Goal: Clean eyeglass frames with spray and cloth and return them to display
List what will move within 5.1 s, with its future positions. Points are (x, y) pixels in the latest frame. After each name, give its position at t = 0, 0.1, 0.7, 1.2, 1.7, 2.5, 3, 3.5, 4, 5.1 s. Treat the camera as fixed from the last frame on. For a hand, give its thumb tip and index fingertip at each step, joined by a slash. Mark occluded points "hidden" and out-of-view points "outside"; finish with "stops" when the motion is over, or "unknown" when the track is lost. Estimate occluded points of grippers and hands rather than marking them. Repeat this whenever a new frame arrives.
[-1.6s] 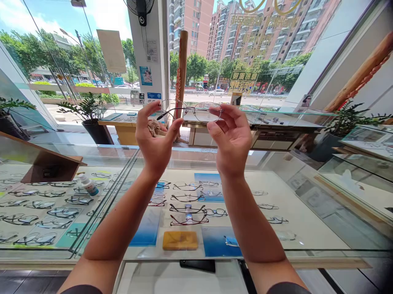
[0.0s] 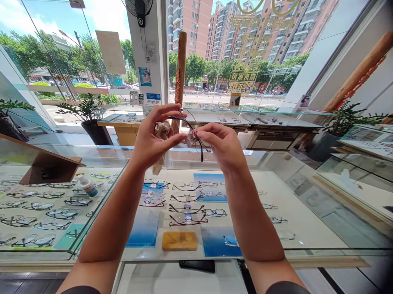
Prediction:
thin black-framed eyeglasses: (191, 132) (191, 129) (191, 123) (181, 140) (131, 205) (145, 222) (148, 220) stops
thin red-framed eyeglasses: (152, 201) (152, 201) (152, 201) (152, 201) (152, 201) (152, 201) (152, 201) (150, 193) (177, 157) (188, 163)
beige cleaning cloth: (161, 140) (161, 140) (169, 159) (152, 145) hidden hidden hidden hidden (160, 181) (170, 183)
left hand: (192, 138)/(180, 109) (189, 130)/(177, 111) (201, 130)/(195, 132) (178, 141)/(173, 145) (131, 200)/(132, 201) (138, 213)/(141, 211) (145, 201)/(145, 198) (143, 193)/(144, 193) (180, 156)/(174, 159) (189, 164)/(185, 168)
right hand: (195, 132)/(195, 134) (199, 128)/(198, 129) (196, 130)/(191, 130) (207, 132)/(206, 148) (201, 146)/(205, 157) (220, 167)/(221, 175) (216, 168)/(218, 176) (215, 167)/(219, 174) (213, 165)/(217, 173) (190, 170)/(189, 173)

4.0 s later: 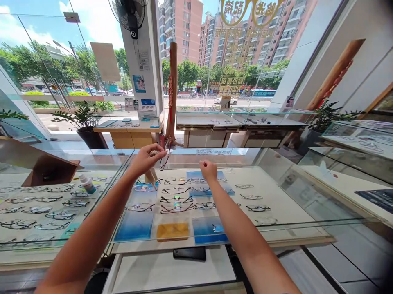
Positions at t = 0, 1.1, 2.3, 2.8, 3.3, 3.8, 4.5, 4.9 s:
thin red-framed eyeglasses: (165, 153) (176, 159) (178, 161) (175, 156) (183, 156) (187, 155) (193, 156) (192, 156)
beige cleaning cloth: (150, 174) (159, 175) (166, 167) (165, 166) (165, 165) (159, 173) (157, 176) (157, 176)
left hand: (167, 152)/(163, 155) (176, 159)/(174, 164) (178, 163)/(177, 166) (172, 157)/(172, 160) (176, 161)/(176, 164) (168, 155)/(168, 157) (157, 159)/(156, 158) (91, 178)/(66, 175)
right hand: (201, 162)/(205, 168) (178, 165)/(178, 168) (181, 161)/(193, 151) (190, 167)/(188, 153) (173, 168)/(174, 160) (177, 165)/(177, 159) (182, 163)/(180, 158) (181, 163)/(180, 157)

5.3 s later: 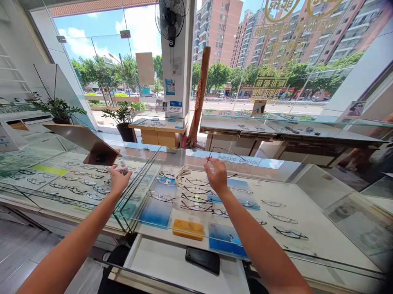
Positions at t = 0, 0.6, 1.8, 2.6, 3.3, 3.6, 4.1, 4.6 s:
thin red-framed eyeglasses: (218, 159) (214, 161) (196, 162) (206, 162) stops
beige cleaning cloth: (183, 173) (183, 173) (183, 173) (183, 173) (183, 173) (183, 173) (184, 169) (185, 160)
small spray bottle: (123, 169) (163, 150) (187, 159) (183, 155) (170, 154) (165, 154) (157, 154) (157, 154)
left hand: (130, 171)/(118, 166) (169, 148)/(167, 151) (191, 155)/(189, 165) (185, 151)/(184, 161) unknown
right hand: (205, 164)/(205, 159) (205, 164)/(204, 160) (196, 171)/(193, 171) (207, 161)/(202, 159) (213, 158)/(206, 158) stops

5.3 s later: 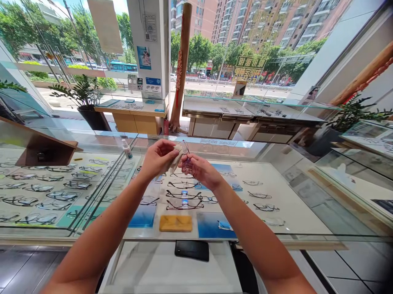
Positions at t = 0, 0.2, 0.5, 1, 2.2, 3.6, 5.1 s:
thin red-framed eyeglasses: (187, 158) (191, 156) (192, 156) (193, 154) (192, 154) stops
beige cleaning cloth: (174, 160) hidden (180, 171) hidden (188, 170) (187, 172) (187, 175)
left hand: (180, 152)/(174, 147) (177, 150)/(173, 146) (189, 162)/(181, 157) (182, 153)/(178, 151) (193, 166)/(194, 165) (195, 163)/(192, 163) (191, 157)/(188, 167)
right hand: (190, 158)/(182, 160) (194, 152)/(186, 154) (194, 152)/(188, 152) (196, 150)/(191, 149) (194, 153)/(188, 156) (192, 154)/(182, 153) (190, 156)/(184, 155)

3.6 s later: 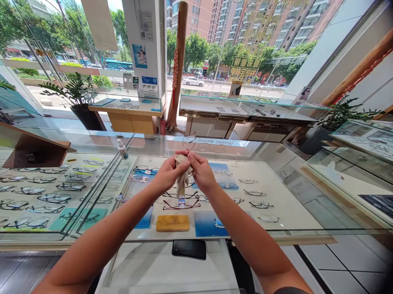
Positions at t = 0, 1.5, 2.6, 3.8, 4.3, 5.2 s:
thin red-framed eyeglasses: (188, 151) (189, 151) (182, 156) (178, 157) stops
beige cleaning cloth: (182, 171) (181, 174) (173, 163) (172, 168) (173, 161) (174, 169)
left hand: (192, 162)/(189, 162) (188, 156)/(184, 166) (179, 152)/(179, 157) (182, 155)/(175, 159) (179, 159)/(180, 153) (177, 151)/(174, 160)
right hand: (188, 153)/(178, 153) (186, 155)/(180, 155) (182, 164)/(179, 168) (179, 167)/(177, 174) (184, 163)/(181, 170) (181, 165)/(181, 173)

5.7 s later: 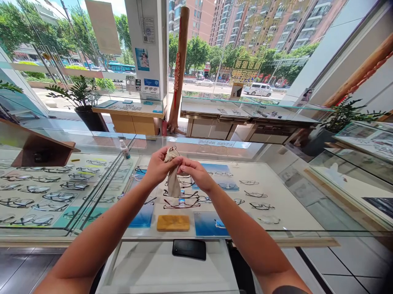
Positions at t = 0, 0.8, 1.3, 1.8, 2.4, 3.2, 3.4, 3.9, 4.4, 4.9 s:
thin red-framed eyeglasses: (176, 158) (193, 152) (200, 141) (200, 143) (181, 156) (178, 151) (177, 150) (171, 106) (167, 98) (172, 98)
beige cleaning cloth: (173, 171) (179, 162) (173, 163) (157, 161) (155, 158) (152, 152) (152, 151) (125, 111) (120, 104) (123, 106)
left hand: (185, 158)/(174, 160) (178, 161)/(181, 153) (183, 159)/(178, 156) (159, 138)/(156, 144) (185, 165)/(180, 142) (176, 152)/(160, 140) (174, 150)/(159, 140) (163, 105)/(136, 92) (161, 103)/(134, 90) (159, 104)/(142, 89)
right hand: (180, 166)/(179, 174) (195, 152)/(193, 158) (202, 147)/(201, 152) (201, 149)/(198, 154) (189, 163)/(187, 171) (188, 160)/(195, 149) (190, 156)/(195, 149) (193, 112)/(199, 103) (193, 104)/(196, 90) (195, 106)/(199, 91)

